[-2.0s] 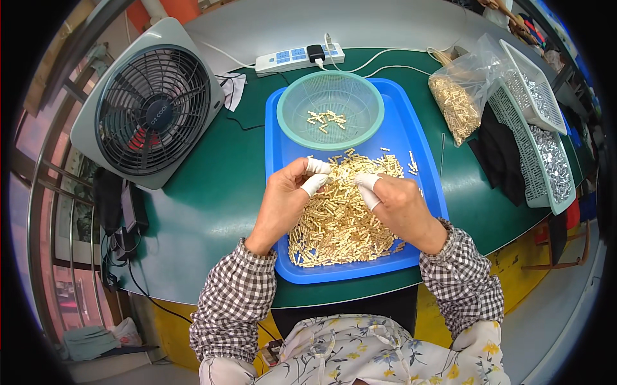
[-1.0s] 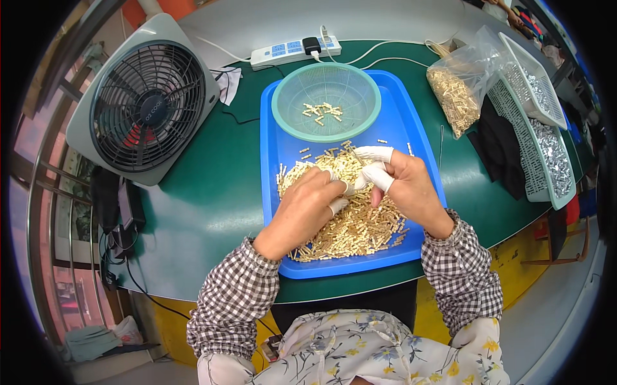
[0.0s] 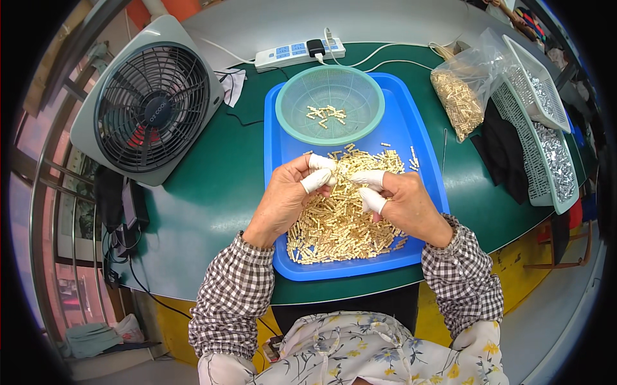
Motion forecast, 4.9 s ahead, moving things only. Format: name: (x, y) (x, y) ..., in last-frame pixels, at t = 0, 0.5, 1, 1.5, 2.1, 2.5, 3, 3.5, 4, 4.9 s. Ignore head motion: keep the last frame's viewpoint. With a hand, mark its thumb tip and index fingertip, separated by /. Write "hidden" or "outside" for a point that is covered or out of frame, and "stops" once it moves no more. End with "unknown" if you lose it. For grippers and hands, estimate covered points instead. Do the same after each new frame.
thin metal needle: (344, 178) (345, 183) (347, 176) (350, 178) (352, 179) (355, 181) (356, 182) (359, 180) (363, 178) (356, 180)
small brass piece: (334, 174) (336, 179) (339, 178) (343, 177) (340, 172) (343, 175) (347, 177) (340, 167) (352, 175) (347, 173)
left hand: (327, 173)/(332, 167) (330, 179)/(333, 174) (333, 180)/(336, 176) (334, 177)/(339, 168) (332, 173)/(334, 167) (336, 177)/(337, 167) (340, 179)/(344, 172) (333, 170)/(339, 172) (342, 175)/(350, 168) (338, 174)/(345, 170)
right hand: (363, 196)/(352, 181) (366, 195)/(354, 186) (366, 189)/(353, 174) (368, 190)/(357, 177) (367, 187)/(355, 169) (368, 194)/(358, 170) (373, 188)/(358, 176) (370, 189)/(364, 175) (370, 189)/(368, 175) (366, 192)/(362, 177)

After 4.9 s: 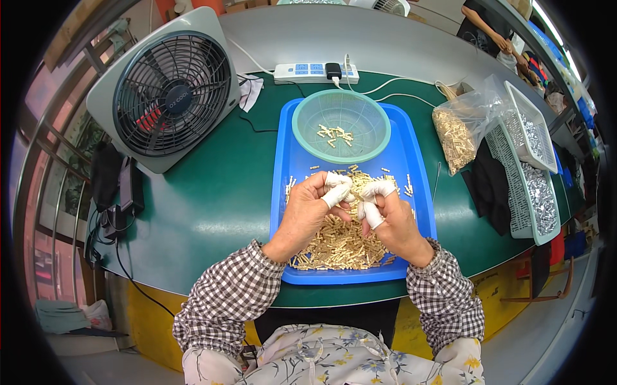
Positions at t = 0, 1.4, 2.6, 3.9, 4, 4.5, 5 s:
thin metal needle: (359, 197) (362, 169) (356, 129) hidden hidden hidden hidden
small brass piece: (352, 190) (352, 162) (354, 121) (375, 153) (375, 154) (376, 157) (383, 160)
left hand: (344, 189)/(350, 187) (346, 163)/(350, 163) (352, 116)/(355, 116) (370, 149)/(377, 149) (371, 152)/(377, 151) (375, 157)/(386, 158) (379, 159)/(387, 159)
right hand: (366, 209)/(364, 196) (375, 173)/(369, 162) (359, 131)/(352, 130) (377, 174)/(377, 172) (379, 174)/(382, 170) (380, 177)/(377, 173) (380, 177)/(379, 175)

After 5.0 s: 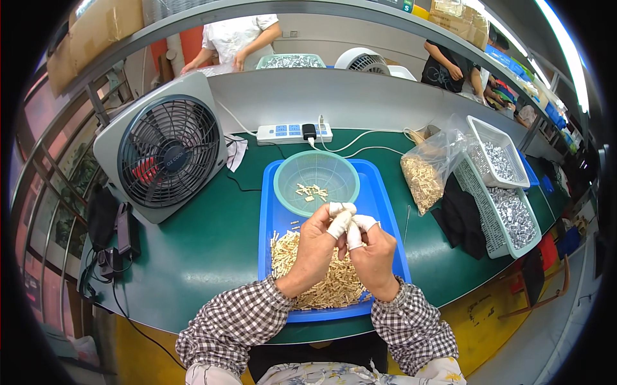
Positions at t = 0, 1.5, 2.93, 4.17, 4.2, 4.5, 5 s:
small brass piece: (349, 214) (347, 216) (348, 226) (335, 205) (337, 207) (341, 217) (339, 220)
left hand: (345, 214)/(353, 212) (342, 216)/(345, 217) (347, 221)/(349, 225) (330, 208)/(331, 203) (333, 211)/(333, 205) (337, 225)/(338, 212) (334, 216)/(342, 213)
right hand: (348, 228)/(347, 227) (351, 234)/(351, 229) (353, 240)/(353, 236) (360, 233)/(359, 228) (360, 233)/(359, 228) (364, 233)/(363, 224) (359, 240)/(359, 229)

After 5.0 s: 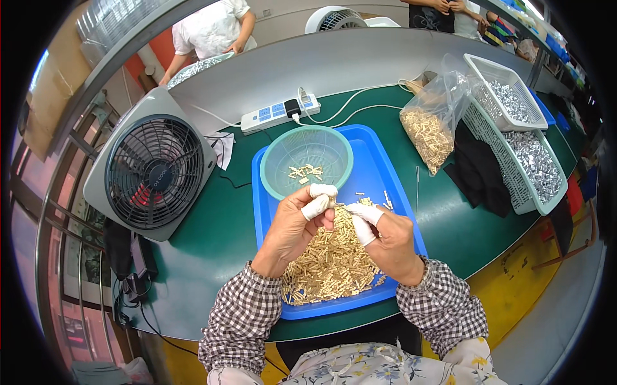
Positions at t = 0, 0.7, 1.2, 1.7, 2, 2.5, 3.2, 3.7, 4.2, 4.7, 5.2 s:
thin metal needle: (343, 205) (341, 206) (343, 209) (345, 212) hidden hidden hidden (359, 213) (355, 210) (360, 204) (366, 198)
small brass piece: (332, 201) (332, 202) (329, 209) (334, 206) (342, 206) (355, 209) (355, 208) (355, 209) (348, 205) (346, 203) (300, 178)
left hand: (325, 198)/(334, 192) (325, 197)/(335, 196) (326, 211)/(333, 205) (333, 208)/(336, 193) (337, 206)/(342, 205) (349, 211)/(354, 213) (345, 208)/(356, 210) (347, 209)/(356, 210) (346, 207)/(354, 210) (340, 203)/(347, 205) (296, 180)/(299, 178)
right hand: (357, 221)/(353, 209) (354, 223)/(350, 208) (353, 237)/(344, 225) (354, 225)/(347, 212) (353, 223)/(346, 218) (359, 226)/(359, 203) unknown

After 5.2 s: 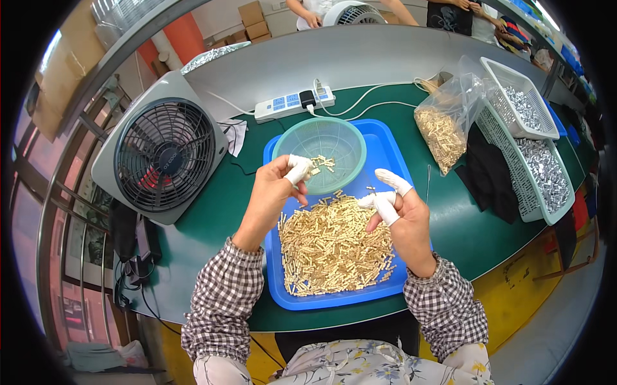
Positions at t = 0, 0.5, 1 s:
thin metal needle: (376, 191) (381, 176) (373, 179)
left hand: (306, 169)/(310, 167) (322, 199)/(323, 188) (335, 241)/(340, 231)
right hand: (379, 202)/(377, 179) (383, 191)/(378, 190) (378, 190)/(373, 193)

